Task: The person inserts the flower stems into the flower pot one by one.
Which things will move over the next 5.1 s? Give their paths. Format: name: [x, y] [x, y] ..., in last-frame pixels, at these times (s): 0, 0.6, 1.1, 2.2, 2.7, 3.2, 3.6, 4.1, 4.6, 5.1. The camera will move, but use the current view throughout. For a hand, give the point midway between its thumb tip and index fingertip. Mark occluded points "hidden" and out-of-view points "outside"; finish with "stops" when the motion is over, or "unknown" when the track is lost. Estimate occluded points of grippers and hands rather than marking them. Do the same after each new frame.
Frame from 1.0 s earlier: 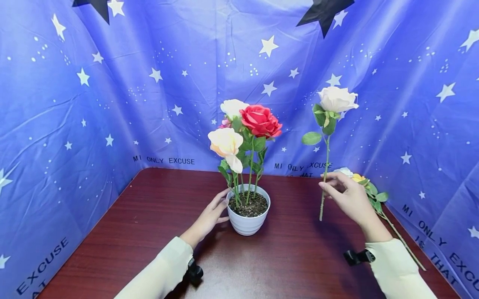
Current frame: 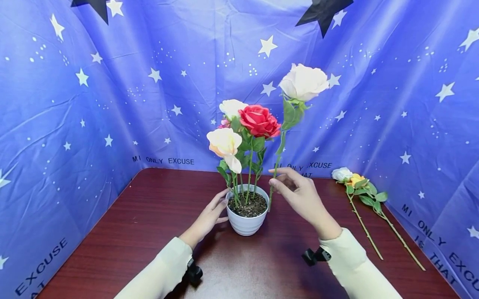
pale pink rose: [287, 125] [263, 138] [258, 148] [252, 152] stops
right hand: [274, 179] [255, 184] [254, 191] [251, 196] [248, 198] [250, 199] [250, 202] [249, 200] [256, 197] [284, 194]

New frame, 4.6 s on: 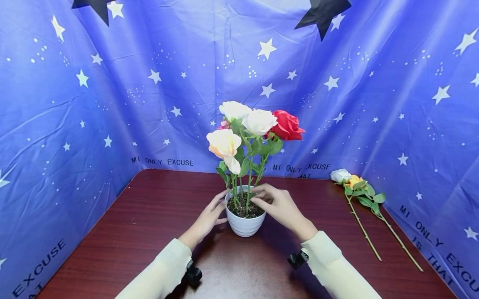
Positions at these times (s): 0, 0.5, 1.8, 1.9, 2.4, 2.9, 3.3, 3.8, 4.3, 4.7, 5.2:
white rose: [350, 203] [350, 203] [350, 203] [350, 203] [350, 203] [349, 204] [348, 205] [348, 200] [346, 187] [344, 170] [333, 152]
right hand: [255, 197] [283, 195] [362, 211] [364, 213] [363, 219] unknown

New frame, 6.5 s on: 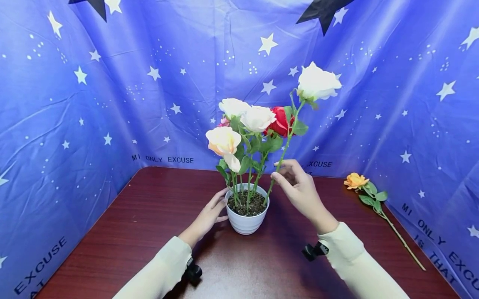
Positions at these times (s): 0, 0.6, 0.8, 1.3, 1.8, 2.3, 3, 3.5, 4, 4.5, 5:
white rose: [293, 125] [273, 134] [270, 137] [269, 143] [272, 149] [261, 151] [263, 159] [259, 153] [259, 153] [264, 153] [267, 154]
right hand: [278, 172] [266, 180] [264, 182] [264, 185] [264, 189] [259, 193] [259, 195] [259, 195] [259, 195] [263, 194] [272, 194]

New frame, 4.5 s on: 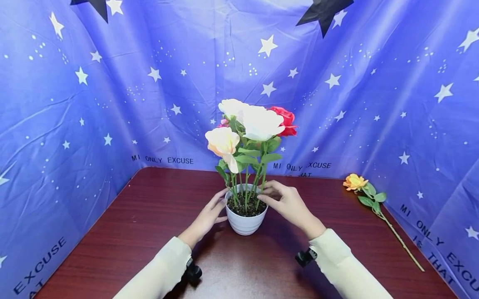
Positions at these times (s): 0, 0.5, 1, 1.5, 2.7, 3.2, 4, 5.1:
orange rose: [378, 209] [378, 209] [378, 209] [378, 209] [378, 211] [376, 211] [372, 212] [345, 170]
right hand: [263, 194] [271, 195] [299, 193] [346, 198] [394, 225] unknown

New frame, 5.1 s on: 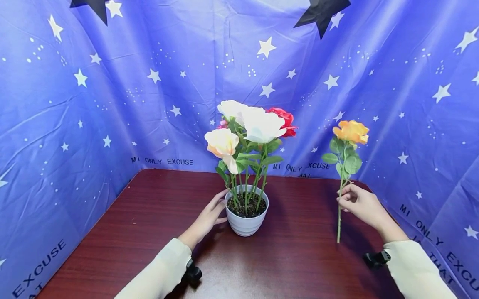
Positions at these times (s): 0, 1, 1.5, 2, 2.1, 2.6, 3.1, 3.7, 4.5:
orange rose: [343, 170] [308, 144] [298, 129] [280, 141] [278, 145] [268, 150] [267, 151] [268, 153] [271, 154]
right hand: [344, 198] [303, 176] [286, 168] [273, 173] [272, 175] [265, 179] [262, 183] [261, 183] [261, 187]

